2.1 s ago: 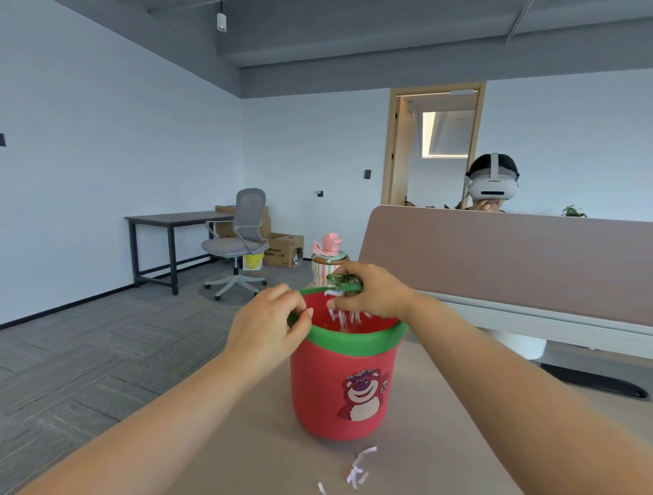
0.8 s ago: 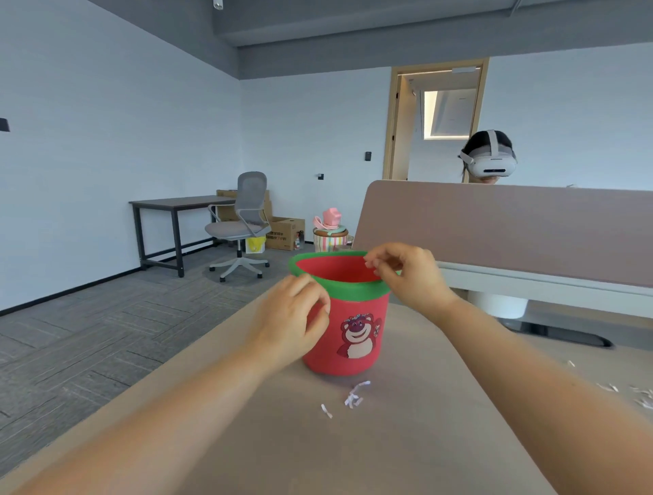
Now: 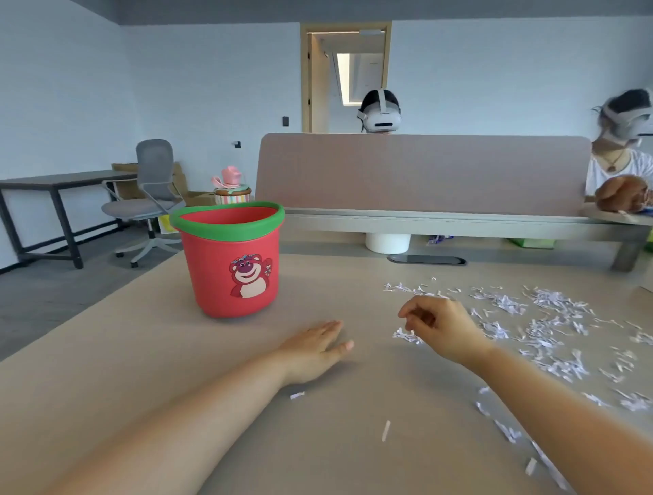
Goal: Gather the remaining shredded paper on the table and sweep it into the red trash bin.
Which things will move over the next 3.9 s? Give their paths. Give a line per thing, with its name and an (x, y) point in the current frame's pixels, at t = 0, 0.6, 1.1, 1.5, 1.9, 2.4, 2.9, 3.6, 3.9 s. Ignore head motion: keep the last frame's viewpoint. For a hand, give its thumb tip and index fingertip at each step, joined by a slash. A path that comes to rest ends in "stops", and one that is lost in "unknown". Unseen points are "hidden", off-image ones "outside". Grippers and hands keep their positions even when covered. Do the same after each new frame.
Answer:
white shredded paper: (536, 327) (536, 327) (538, 344) (525, 336) (523, 337) (493, 325) (473, 327) (335, 195) (268, 179)
left hand: (350, 343)/(340, 319) (395, 470)/(369, 361) (453, 396)/(427, 327) (463, 429)/(434, 344) (480, 390)/(450, 323) (487, 332)/(465, 289) (464, 318)/(456, 320) (315, 173)/(303, 191) (245, 166)/(235, 181)
right hand: (413, 319)/(400, 320) (493, 423)/(490, 364) (518, 488)/(518, 390) (475, 382)/(490, 335) (539, 417)/(563, 351) (501, 340)/(514, 298) (492, 329)/(496, 329) (345, 178)/(356, 192) (276, 156)/(284, 168)

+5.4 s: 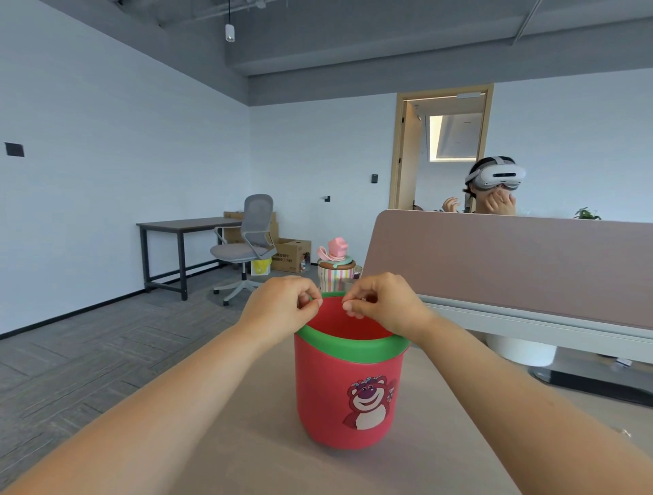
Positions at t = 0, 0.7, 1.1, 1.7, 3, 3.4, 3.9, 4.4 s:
left hand: (318, 299)/(322, 302) (319, 305)/(322, 307) (336, 299)/(338, 304) outside/(449, 474) outside outside outside outside
right hand: (341, 304)/(342, 307) (345, 285)/(349, 303) (373, 299)/(359, 298) outside unknown

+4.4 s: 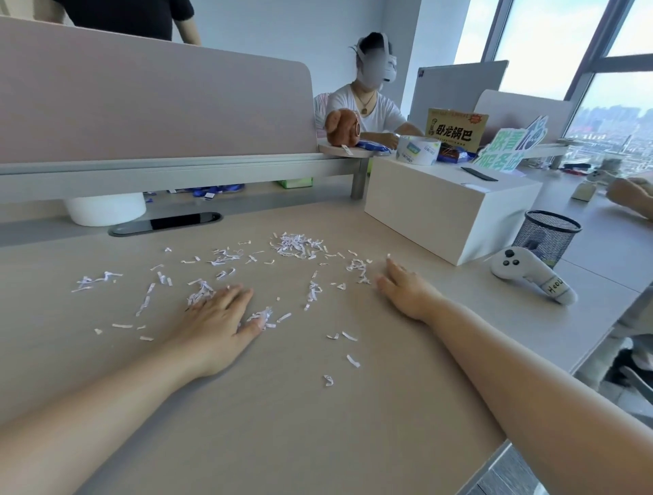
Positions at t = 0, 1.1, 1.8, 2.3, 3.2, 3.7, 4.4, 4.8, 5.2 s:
white shredded paper: (286, 270) (270, 272) (259, 297) (242, 298) (245, 307) (239, 309) (246, 312) (235, 320) (250, 321)
left hand: (263, 313)/(251, 281) (267, 314)/(246, 266) (189, 252)/(163, 232) (189, 257)/(182, 230) (178, 258)/(171, 237) (164, 287)/(190, 277) (208, 286)/(224, 275) (158, 338)/(155, 287) (199, 276)/(188, 251)
right hand: (377, 276)/(388, 259) (296, 272)/(305, 248) (300, 236)/(309, 224) (252, 226)/(244, 230) (225, 254)/(219, 246) (225, 290)/(209, 298) (265, 281)/(265, 266) (280, 276)/(272, 267) (260, 263)/(259, 251)

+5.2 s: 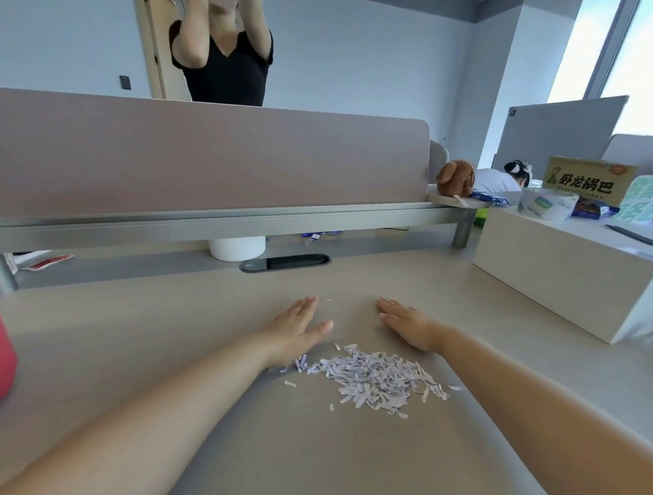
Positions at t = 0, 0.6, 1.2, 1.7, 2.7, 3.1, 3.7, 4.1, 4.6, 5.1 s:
white shredded paper: (372, 376) (368, 371) (342, 364) (353, 366) (167, 212) outside outside outside (64, 446) (64, 446)
left hand: (330, 323)/(315, 295) (335, 337)/(352, 322) (312, 430)/(304, 344) (350, 386)/(344, 352) (81, 203)/(66, 214) outside outside outside outside outside
right hand: (380, 314)/(375, 300) (408, 327)/(388, 316) (350, 423)/(355, 330) (356, 372)/(359, 354) (145, 211)/(175, 231) outside outside outside outside outside

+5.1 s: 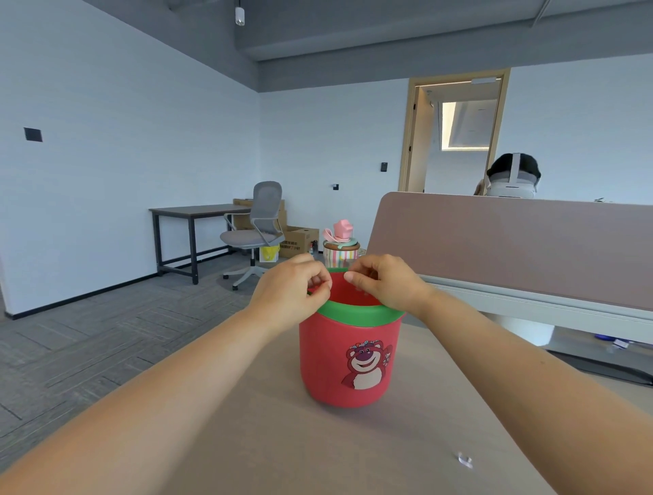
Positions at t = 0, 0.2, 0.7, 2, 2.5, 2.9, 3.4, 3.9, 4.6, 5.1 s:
white shredded paper: (464, 460) (464, 460) (464, 460) outside outside outside outside (390, 278) (375, 287) hidden
left hand: (327, 283)/(330, 287) (329, 284)/(331, 288) (376, 301)/(376, 306) outside outside outside (617, 403)/(602, 408) (367, 272)/(356, 275) (339, 285)/(343, 281) (343, 286)/(343, 281)
right hand: (344, 272)/(347, 278) (349, 271)/(352, 286) (405, 269)/(407, 285) outside outside outside (641, 382)/outside (388, 244)/(410, 264) (346, 270)/(352, 273) (360, 279)/(361, 267)

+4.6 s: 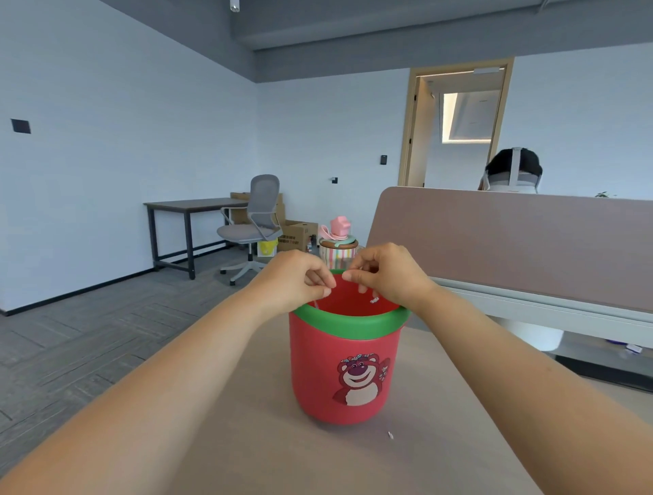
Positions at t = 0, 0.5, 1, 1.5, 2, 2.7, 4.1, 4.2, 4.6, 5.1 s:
white shredded paper: (373, 297) hidden hidden hidden outside outside outside outside outside outside
left hand: (333, 292)/(338, 287) (338, 293)/(338, 288) (347, 292)/(349, 289) (433, 385)/(432, 389) outside/(442, 441) outside outside outside outside outside
right hand: (341, 274)/(348, 277) (357, 284)/(358, 271) (376, 282)/(363, 273) (493, 360)/(494, 367) outside outside outside outside outside outside

